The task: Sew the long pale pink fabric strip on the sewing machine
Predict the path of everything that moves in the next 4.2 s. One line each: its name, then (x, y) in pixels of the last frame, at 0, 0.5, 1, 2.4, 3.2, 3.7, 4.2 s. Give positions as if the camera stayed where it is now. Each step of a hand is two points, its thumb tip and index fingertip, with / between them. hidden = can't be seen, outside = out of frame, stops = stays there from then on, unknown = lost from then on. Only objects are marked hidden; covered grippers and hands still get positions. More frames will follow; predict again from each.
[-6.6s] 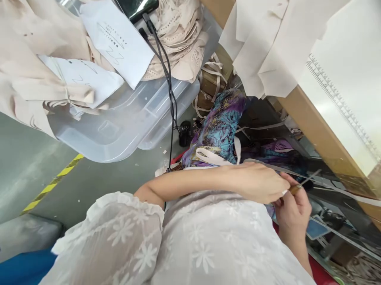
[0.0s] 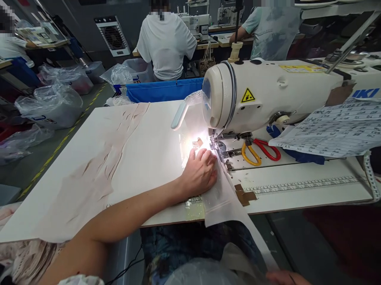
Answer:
wooden-handled awl: hidden hidden (269, 244) (250, 224) (261, 231) (270, 233) (285, 237)
pale pink fabric piece: (225, 202) (224, 190) (226, 185) (225, 195) (226, 190) (225, 188) (229, 199)
left hand: (216, 170)/(214, 159) (216, 171)/(213, 161) (216, 172)/(214, 162) (212, 163)/(211, 160) (214, 166)/(214, 159) (215, 168)/(213, 162) (210, 156)/(212, 158)

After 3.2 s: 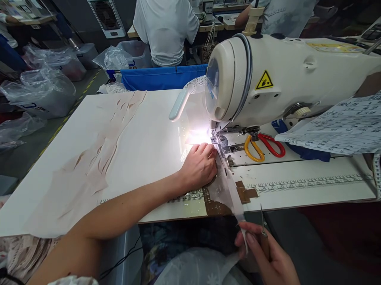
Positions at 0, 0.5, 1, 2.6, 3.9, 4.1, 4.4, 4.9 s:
wooden-handled awl: (264, 233) (276, 239) (298, 250) (230, 159) hidden hidden (250, 214) (246, 188)
pale pink fabric piece: (227, 188) (226, 186) (231, 198) (219, 161) (230, 183) (231, 183) (232, 184) (230, 194)
left hand: (215, 163)/(215, 155) (216, 165)/(214, 157) (211, 152)/(212, 153) (216, 144)/(216, 148) (215, 162)/(220, 153) (216, 160)/(221, 153) (212, 158)/(220, 151) (214, 153)/(217, 151)

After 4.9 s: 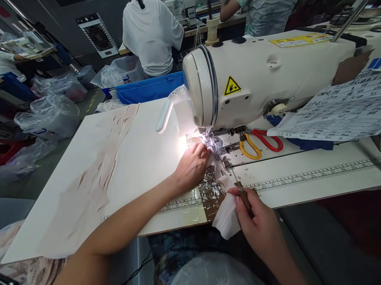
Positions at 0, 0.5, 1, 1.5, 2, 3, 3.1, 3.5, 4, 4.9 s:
wooden-handled awl: (240, 190) (238, 181) (231, 173) (230, 169) (218, 186) (221, 162) (221, 162) (221, 162) (220, 161) (242, 207)
pale pink fabric piece: (226, 198) (222, 193) (218, 188) (216, 185) (205, 192) (212, 178) (211, 178) (211, 178) (210, 176) (221, 198)
left hand: (206, 157)/(211, 154) (204, 156)/(210, 153) (202, 157)/(209, 152) (205, 159)/(209, 156) (207, 158)/(207, 156) (208, 148)/(206, 152) (208, 148)/(206, 152) (209, 149)/(208, 151) (205, 147)/(206, 151) (209, 167)/(214, 157)
right hand: (237, 198)/(229, 194) (234, 188)/(227, 186) (228, 179)/(222, 178) (226, 174)/(220, 172) (216, 189)/(205, 182) (227, 169)/(220, 163) (226, 168)/(220, 163) (225, 166)/(219, 160) (226, 165)/(220, 161) (249, 215)/(238, 204)

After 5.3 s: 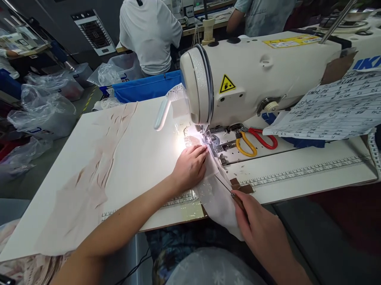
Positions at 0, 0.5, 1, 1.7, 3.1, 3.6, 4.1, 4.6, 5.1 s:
wooden-handled awl: (233, 196) (230, 191) (226, 187) (219, 178) (238, 183) (239, 184) (238, 182) (214, 181) (208, 169)
pale pink fabric piece: (215, 192) (215, 190) (216, 189) (210, 181) (215, 170) (208, 158) (190, 141) (186, 138) (185, 137)
left hand: (205, 162)/(210, 152) (206, 164)/(211, 153) (208, 169)/(214, 156) (206, 165)/(207, 153) (210, 169)/(211, 158) (209, 171)/(211, 160) (209, 167)/(208, 160) (203, 162)/(202, 162) (202, 159)/(202, 159)
right hand: (240, 203)/(231, 194) (235, 198)/(227, 189) (231, 193)/(225, 185) (226, 184)/(218, 178) (238, 190)/(233, 185) (238, 192)/(234, 186) (236, 191)/(235, 179) (209, 179)/(204, 174) (207, 173)/(205, 167)

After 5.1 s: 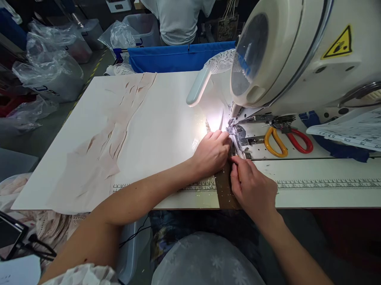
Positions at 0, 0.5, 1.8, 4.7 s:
wooden-handled awl: (236, 161) hidden (223, 183) hidden
pale pink fabric piece: (215, 120) (215, 118) (198, 121) hidden
pale pink fabric piece: hidden hidden (85, 176) (244, 186)
left hand: (228, 149)/(225, 149) (221, 146)/(225, 142) (81, 181)/(91, 186) (242, 165)/(235, 153)
right hand: (234, 165)/(231, 158) (235, 173)/(230, 164) (207, 190)/(205, 179) unknown

